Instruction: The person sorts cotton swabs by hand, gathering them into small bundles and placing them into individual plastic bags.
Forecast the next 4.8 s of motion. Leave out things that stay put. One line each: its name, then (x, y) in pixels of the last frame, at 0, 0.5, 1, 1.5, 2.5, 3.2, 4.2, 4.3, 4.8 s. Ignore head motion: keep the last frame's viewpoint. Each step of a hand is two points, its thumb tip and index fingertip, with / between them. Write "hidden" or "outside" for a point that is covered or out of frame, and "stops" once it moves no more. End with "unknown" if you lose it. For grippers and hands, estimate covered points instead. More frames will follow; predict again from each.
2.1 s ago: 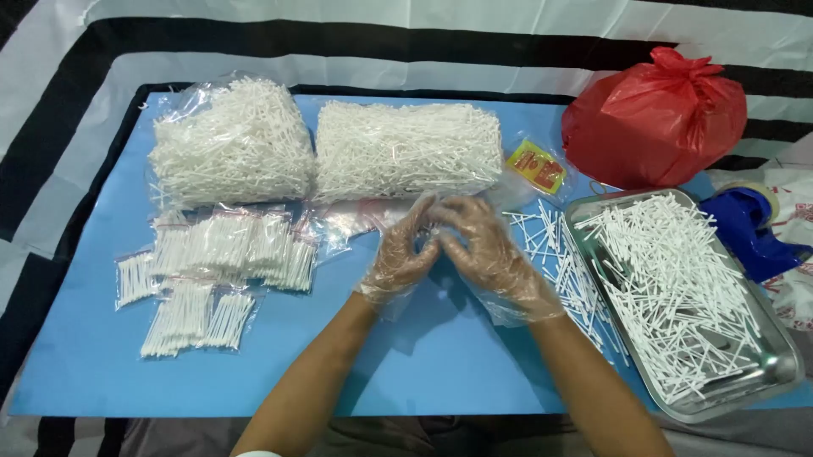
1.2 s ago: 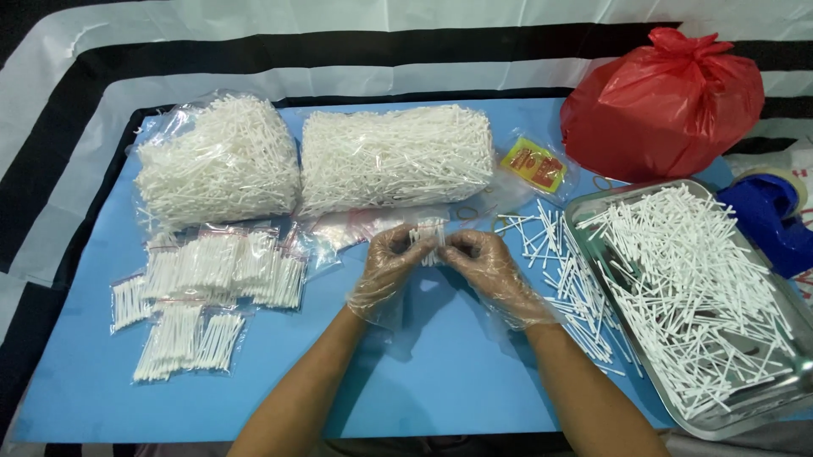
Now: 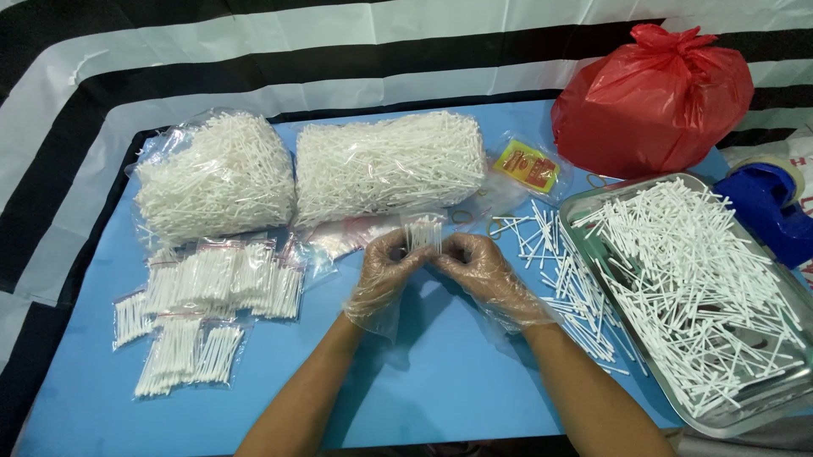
small clear zip bag of cotton swabs: (424, 236) (425, 231) (426, 234) (429, 238) (431, 255) (437, 261) (433, 263) (431, 264) (414, 262)
left hand: (440, 246)/(434, 238) (435, 245)/(430, 244) (438, 245)/(431, 241) (442, 247)/(438, 238) (440, 257)/(442, 249) (446, 263)/(445, 263) (449, 256)/(447, 257) (450, 255)/(448, 257) (421, 260)/(416, 260)
right hand: (433, 260)/(438, 260) (433, 254)/(440, 258) (427, 254)/(436, 258) (424, 252)/(431, 241) (440, 251)/(437, 227) (428, 260)/(431, 239) (440, 261)/(443, 236) (439, 260)/(443, 243) (425, 248)/(431, 247)

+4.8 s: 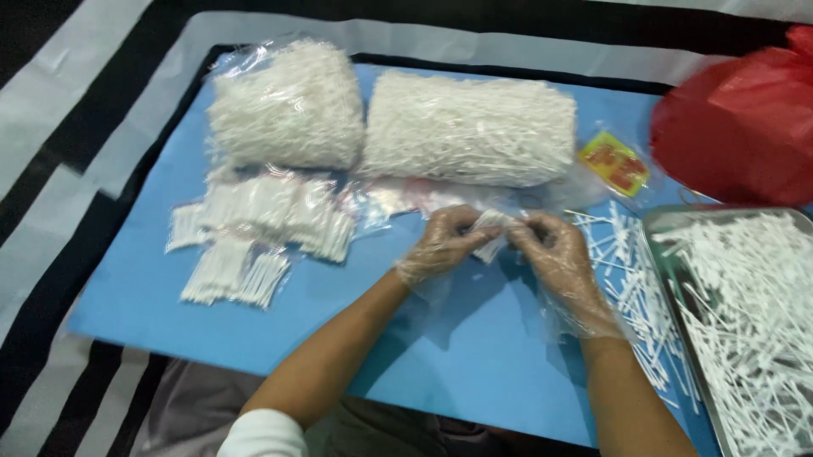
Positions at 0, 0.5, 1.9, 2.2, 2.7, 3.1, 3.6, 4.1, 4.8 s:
small clear zip bag of cotton swabs: (492, 234) (398, 250) (283, 267) stops
loose pile of white cotton swabs: (631, 286) (631, 286) (657, 310) (646, 301) (639, 277) stops
thin bundle of a few cotton swabs: hidden hidden hidden hidden hidden hidden hidden (595, 290) (510, 248)
left hand: (501, 234)/(493, 233) (385, 251)/(375, 213) (628, 337)/(670, 286) (604, 311)/(650, 288) (603, 277)/(630, 247) (567, 273)/(599, 251) (577, 297)/(573, 285) (581, 267)/(582, 261) (524, 215)/(520, 227)
right hand: (508, 222)/(512, 223) (406, 247)/(420, 235) (624, 353)/(689, 333) (626, 337)/(675, 317) (611, 298)/(656, 278) (631, 313)/(658, 296) (589, 323)/(617, 320) (616, 299)/(620, 304) (521, 234)/(512, 239)

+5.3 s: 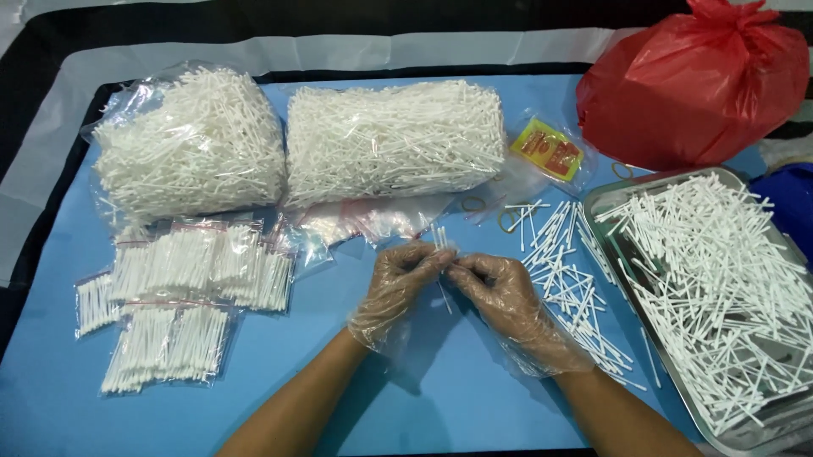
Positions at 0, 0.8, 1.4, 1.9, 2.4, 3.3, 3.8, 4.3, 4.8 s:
thin bundle of a few cotton swabs: (442, 254) (452, 265) (447, 257) (403, 229) (427, 258) (449, 259) (434, 272) stops
left hand: (457, 246)/(457, 256) (462, 266)/(462, 263) (465, 248)/(466, 255) (413, 220)/(420, 232) (437, 248)/(444, 260) (458, 258)/(458, 259) (431, 272)/(426, 275) (416, 272)/(408, 270) (425, 280)/(409, 292)
right hand: (445, 265)/(441, 271) (469, 258)/(471, 252) (451, 272)/(451, 280) (456, 294)/(461, 295) (473, 262)/(467, 258) (450, 266)/(447, 278) (438, 284)/(442, 296) (433, 289)/(430, 286) (533, 264)/(526, 253)

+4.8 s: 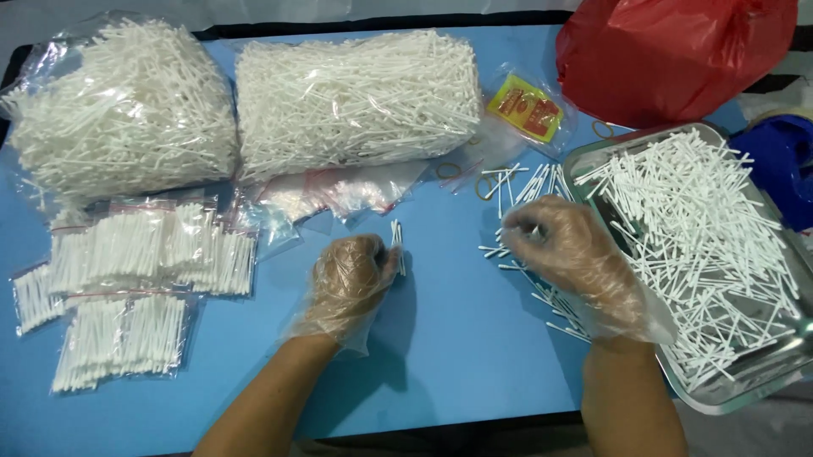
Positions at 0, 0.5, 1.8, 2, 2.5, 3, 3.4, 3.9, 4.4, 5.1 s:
small bundle of cotton swabs: hidden hidden hidden hidden hidden (526, 249) (514, 241) (452, 252) (448, 253) (437, 248)
left hand: (397, 253)/(381, 266) (386, 239)/(375, 259) (391, 248)/(380, 261) (385, 233)/(377, 245) (466, 294)/(454, 302) (444, 272)/(433, 285) (449, 271)/(449, 274) (457, 255)/(462, 251) (446, 245)/(454, 261) (419, 234)/(433, 253)
right hand: (508, 231)/(500, 220) (497, 244)/(497, 239) (404, 259)/(407, 261) (442, 237)/(439, 227) (531, 300)/(551, 258) (528, 259)/(536, 254) (528, 241)/(524, 235) (461, 266)/(455, 264) (458, 248)/(452, 252) (461, 241)/(459, 244)

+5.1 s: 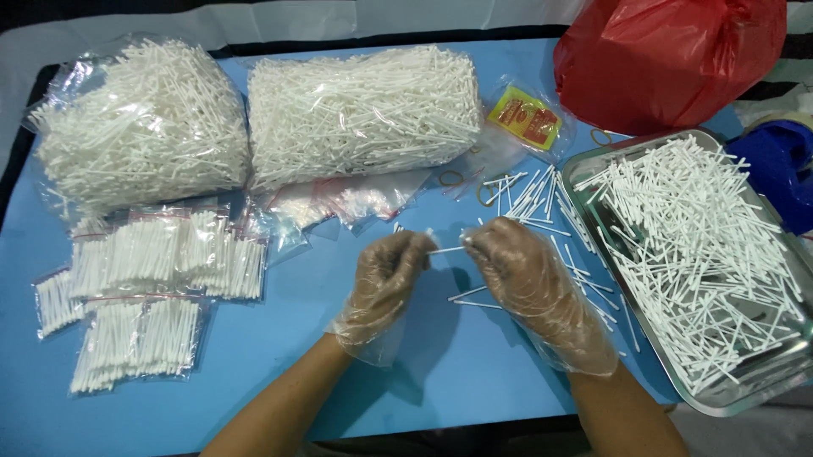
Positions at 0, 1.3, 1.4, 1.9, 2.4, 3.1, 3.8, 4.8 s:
small bundle of cotton swabs: (442, 249) (449, 246) (451, 246) (444, 253) (423, 251) (411, 239) (385, 239) (427, 256)
left hand: (425, 234)/(438, 254) (445, 239)/(455, 247) (445, 242)/(453, 249) (449, 244)/(452, 242) (427, 229)/(440, 239) (413, 220)/(417, 205) (381, 209)/(400, 212) (449, 240)/(455, 259)
right hand: (466, 242)/(464, 245) (448, 241)/(447, 256) (447, 240)/(446, 255) (436, 252)/(439, 267) (454, 241)/(450, 237) (419, 268)/(417, 243) (437, 285)/(438, 292) (431, 253)/(434, 238)

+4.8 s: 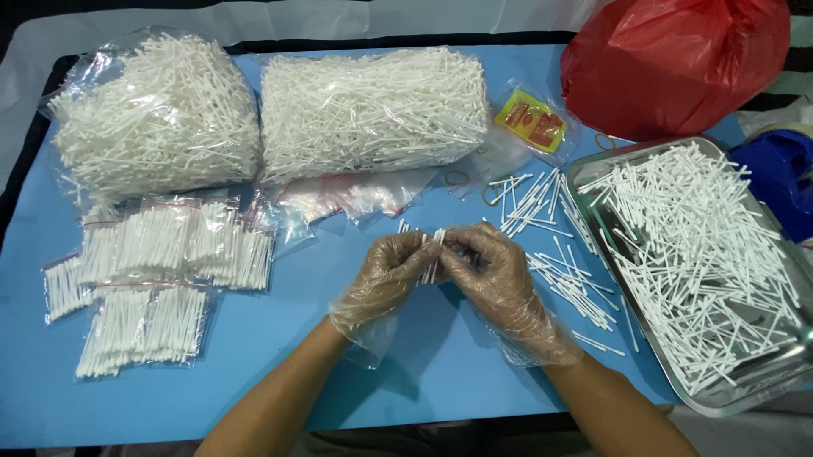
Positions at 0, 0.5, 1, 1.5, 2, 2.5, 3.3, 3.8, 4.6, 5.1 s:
small bundle of cotton swabs: (433, 254) (418, 239) (420, 235) (410, 232) (438, 241) (442, 241) (447, 239) (442, 250) (420, 247) (415, 247)
left hand: (456, 238)/(461, 258) (428, 218)/(440, 230) (421, 218)/(436, 225) (406, 216)/(419, 226) (436, 228)/(447, 233) (449, 227)/(458, 232) (432, 224)/(438, 209) (449, 241)/(454, 254) (394, 255)/(385, 258) (431, 282)/(387, 256)
right hand: (437, 251)/(441, 237) (484, 220)/(484, 217) (439, 244)/(444, 247) (493, 252)/(493, 260) (446, 233)/(443, 238) (434, 246)/(430, 266) (435, 248)/(440, 281) (433, 251)/(445, 288) (416, 264)/(433, 273) (458, 251)/(451, 238)

